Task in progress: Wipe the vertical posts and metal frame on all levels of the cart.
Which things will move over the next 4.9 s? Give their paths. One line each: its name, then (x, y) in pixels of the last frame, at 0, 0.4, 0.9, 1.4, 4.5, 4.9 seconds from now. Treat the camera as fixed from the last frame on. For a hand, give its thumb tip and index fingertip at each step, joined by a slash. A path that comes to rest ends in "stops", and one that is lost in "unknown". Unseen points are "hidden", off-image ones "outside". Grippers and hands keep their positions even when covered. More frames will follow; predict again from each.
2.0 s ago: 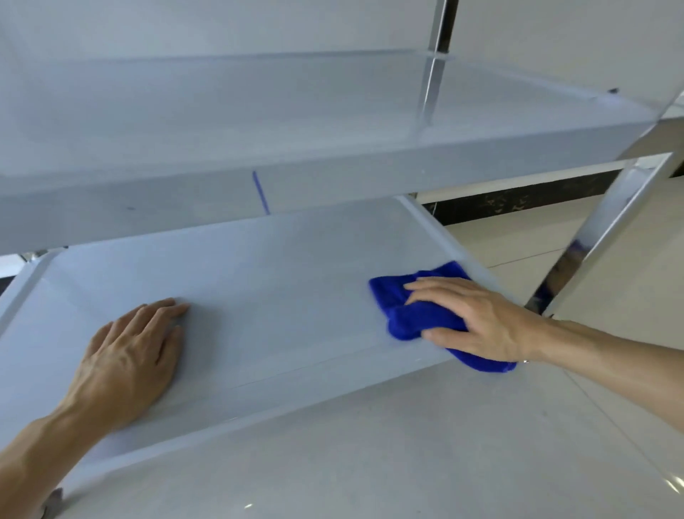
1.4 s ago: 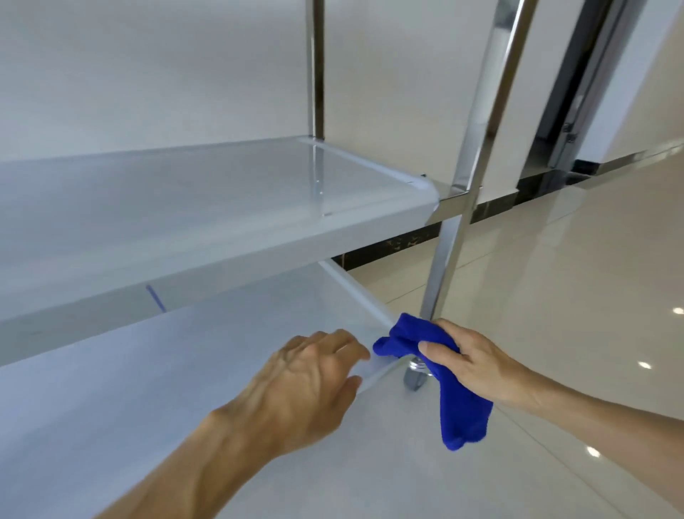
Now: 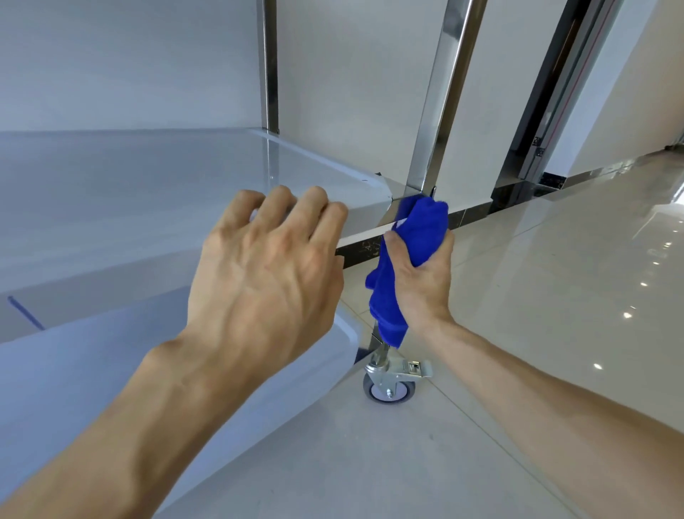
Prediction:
blue cleaning cloth: (404, 262) (393, 336) (450, 72) (446, 59) hidden hidden
three-tier steel cart: (182, 246) (182, 246) (182, 246) (159, 200) hidden hidden
left hand: (320, 246)/(308, 218) (313, 246)/(312, 220) (301, 208)/(296, 213) (300, 205)/(280, 226) unknown
right hand: (389, 233)/(414, 228) (374, 305)/(388, 300) outside/(445, 7) outside unknown

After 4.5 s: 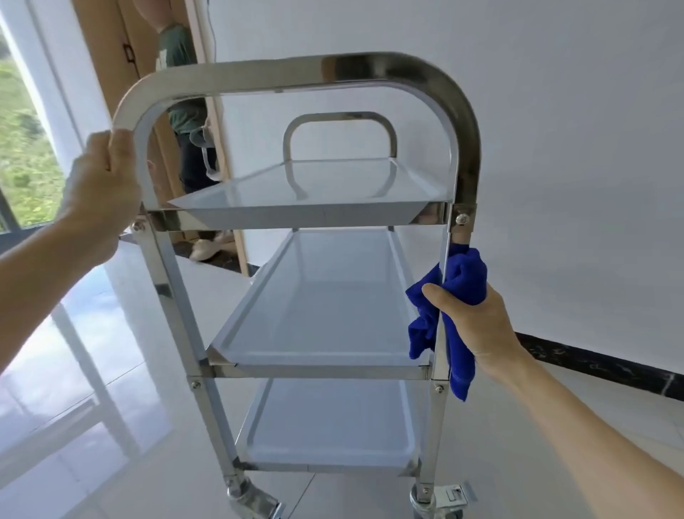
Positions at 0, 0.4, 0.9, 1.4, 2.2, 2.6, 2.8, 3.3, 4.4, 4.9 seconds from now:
blue cleaning cloth: (454, 310) (508, 292) (454, 224) (290, 232) (459, 225) (356, 384) (323, 376) (362, 375) (373, 377) (418, 397)
three-tier steel cart: (321, 300) (345, 301) (360, 311) stops
left hand: (107, 129)/(130, 153) (162, 149)/(176, 169) (211, 140)/(222, 155) (196, 141)/(206, 169) (216, 235)/(220, 198) (228, 288)/(206, 237) (222, 289)/(197, 241) (227, 293)/(197, 241) (229, 293)/(202, 252) (266, 356)/(247, 348)
right hand: (427, 291)/(437, 289) (475, 268)/(511, 248) (405, 240)/(441, 195) (304, 227)/(278, 200) (455, 239)/(448, 190) (332, 407)/(327, 345) (289, 426)/(298, 355) (365, 392)/(334, 356) (379, 394)/(347, 354) (416, 432)/(401, 384)

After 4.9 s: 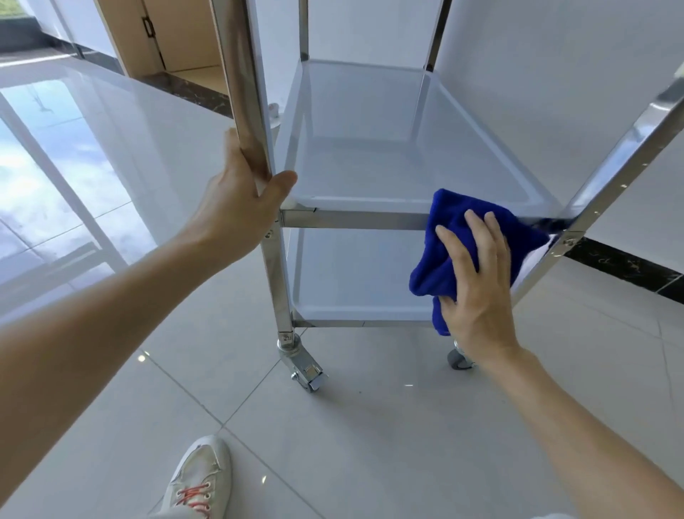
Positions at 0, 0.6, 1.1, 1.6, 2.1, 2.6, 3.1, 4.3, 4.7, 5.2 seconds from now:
blue cleaning cloth: (460, 246) (318, 325) (434, 324) (314, 320) (404, 321) (444, 353) (632, 234) (675, 67) (564, 221) (522, 262)
left hand: (288, 164)/(262, 150) (275, 196)/(258, 187) (272, 196)/(259, 193) (279, 198)/(262, 183) (272, 196)/(255, 194) (262, 214)/(248, 191) (407, 225)/(406, 183) (397, 245)/(409, 233) (398, 244)/(411, 235) (404, 243)/(421, 229)
right hand: (445, 282)/(444, 229) (302, 334)/(289, 293) (444, 350)/(415, 295) (305, 333)/(290, 295) (415, 342)/(384, 292) (458, 366)/(435, 318) (663, 188)/outside outside (539, 188)/(621, 149) (505, 244)/(569, 213)

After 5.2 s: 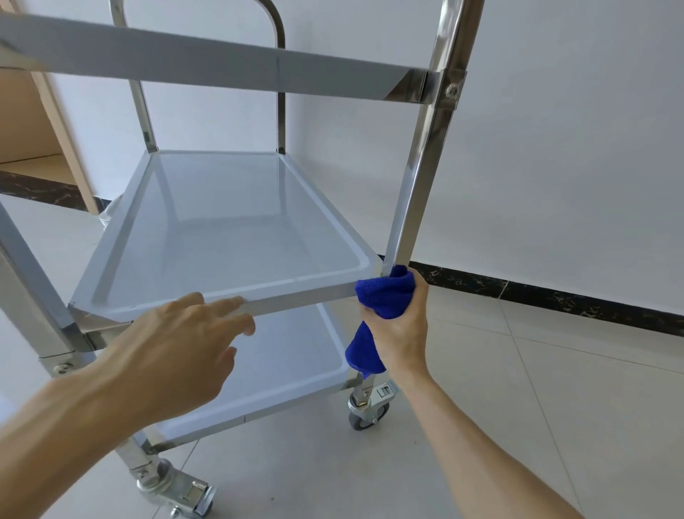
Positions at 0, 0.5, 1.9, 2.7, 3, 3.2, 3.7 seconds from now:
blue cleaning cloth: (376, 319) (362, 418) (293, 423) (225, 289) (230, 277) (232, 280) (254, 304)
three-tier steel cart: (230, 230) (230, 230) (156, 230) (31, 225) (35, 229) (52, 234) (133, 235)
left hand: (252, 339)/(271, 317) (246, 348)/(260, 333) (171, 284)/(178, 276) outside/(38, 221) outside outside outside
right hand: (359, 305)/(397, 270) (349, 399)/(369, 369) (285, 427)/(281, 381) (208, 244)/(232, 246) (209, 242)/(230, 246) (211, 249)/(224, 254) (241, 265)/(247, 274)

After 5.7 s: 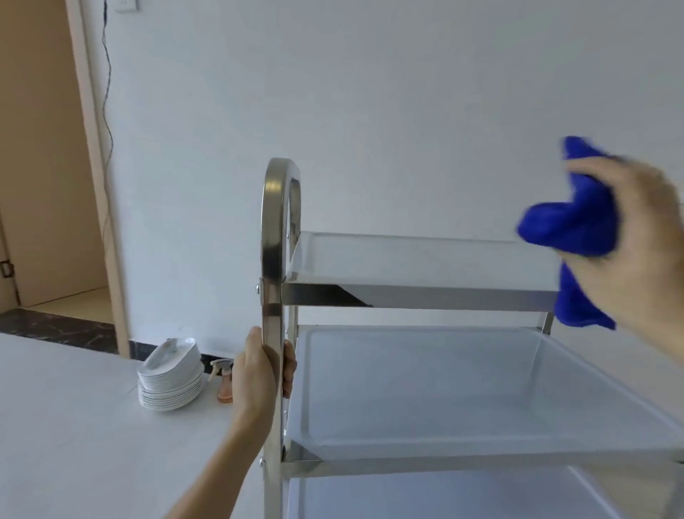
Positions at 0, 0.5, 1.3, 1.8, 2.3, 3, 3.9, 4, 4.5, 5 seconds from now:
blue cleaning cloth: (582, 230) (416, 309) (353, 293) (470, 298) (498, 303) (538, 312) (549, 312) (599, 318) outside outside
three-tier steel cart: (449, 385) (464, 375) stops
left hand: (260, 335)/(292, 364) (251, 243)/(259, 240) (285, 193)/(276, 157) (288, 194)/(280, 159) (291, 191)/(280, 157) (449, 251)/(449, 242) (436, 253)/(436, 264) (435, 253)/(437, 265) (427, 258)/(433, 264) (589, 269)/(575, 287)
right hand: (540, 233)/(545, 166) (394, 326)/(377, 267) (342, 298)/(328, 263) (449, 299)/(439, 271) (491, 307)/(462, 270) (526, 313)/(504, 282) (539, 314)/(517, 275) (581, 319)/(563, 279) outside/(678, 295) outside

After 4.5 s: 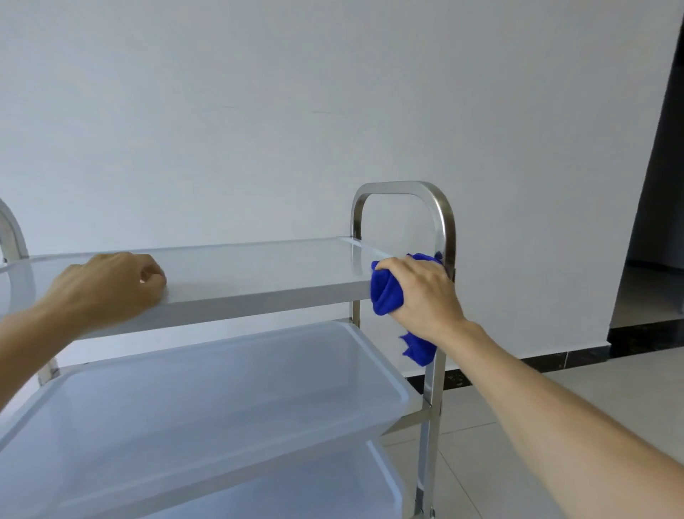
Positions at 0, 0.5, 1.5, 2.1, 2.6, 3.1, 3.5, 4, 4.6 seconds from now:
blue cleaning cloth: (404, 300) (413, 320) (420, 391) (415, 377) (427, 426) (487, 452) (440, 455) (287, 510) (388, 483)
left hand: (156, 276)/(168, 280) (293, 266)/(297, 282) (298, 267)/(298, 285) (298, 267)/(297, 280) (279, 384)/(294, 372) (211, 460)/(212, 446) (207, 471)/(214, 451) (196, 485)/(206, 464) (216, 488)/(223, 460)
right hand: (395, 299)/(384, 273) (411, 316)/(383, 273) (395, 376)/(423, 341) (397, 352)/(425, 321) (412, 423)/(428, 382) (466, 430)/(489, 392) (450, 471)/(408, 427) outside/(252, 499) outside/(356, 466)

